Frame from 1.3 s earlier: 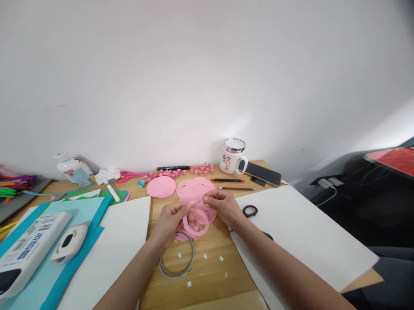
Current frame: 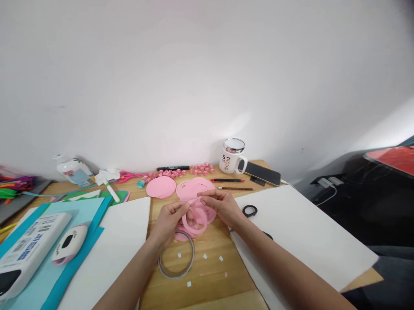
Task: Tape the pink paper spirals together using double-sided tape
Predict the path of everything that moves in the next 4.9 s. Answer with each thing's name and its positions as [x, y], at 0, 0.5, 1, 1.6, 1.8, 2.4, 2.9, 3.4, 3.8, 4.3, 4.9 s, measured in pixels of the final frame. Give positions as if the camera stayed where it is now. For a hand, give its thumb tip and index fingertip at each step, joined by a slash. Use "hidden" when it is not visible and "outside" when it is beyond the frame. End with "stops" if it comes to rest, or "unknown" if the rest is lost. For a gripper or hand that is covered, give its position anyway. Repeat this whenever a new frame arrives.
left hand: [192, 205]/[192, 217] [193, 205]/[192, 217] [192, 204]/[192, 216] [192, 205]/[193, 212] [193, 207]/[195, 203] [193, 205]/[197, 213] [195, 206]/[196, 215] stops

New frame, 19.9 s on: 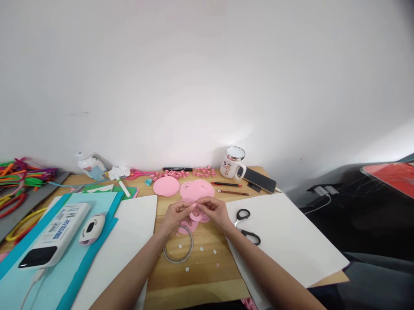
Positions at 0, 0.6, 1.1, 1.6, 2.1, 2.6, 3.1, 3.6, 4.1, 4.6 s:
left hand: [195, 207]/[196, 211] [197, 211]/[196, 210] [196, 211]/[196, 211] [195, 209]/[197, 212] [194, 210]/[194, 211] [191, 206]/[190, 206] [196, 210]/[195, 209] [197, 214]/[195, 208] [193, 205]/[192, 206] [192, 201]/[191, 201]
right hand: [199, 207]/[198, 204] [199, 207]/[196, 204] [197, 209]/[196, 207] [196, 212]/[200, 210] [193, 216]/[196, 210] [194, 210]/[196, 202] [197, 206]/[202, 200] [196, 208]/[198, 203] [196, 207]/[196, 205] [192, 211]/[187, 207]

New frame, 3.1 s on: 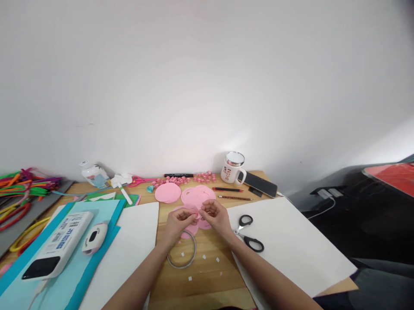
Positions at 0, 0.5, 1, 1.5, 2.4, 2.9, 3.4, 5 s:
pink paper spiral: [197, 215] [197, 214] [196, 210] [195, 210] [193, 210] stops
left hand: [198, 216]/[197, 215] [200, 220]/[198, 215] [196, 211]/[195, 213] [194, 207]/[193, 207] [193, 210]/[191, 208] [192, 210]/[190, 207] [190, 210]/[189, 206] [193, 214]/[189, 207]
right hand: [200, 212]/[204, 206] [198, 215]/[200, 209] [198, 213]/[198, 212] [195, 218]/[190, 214] [196, 213]/[196, 214] [193, 213]/[191, 215] [193, 210]/[191, 213] unknown

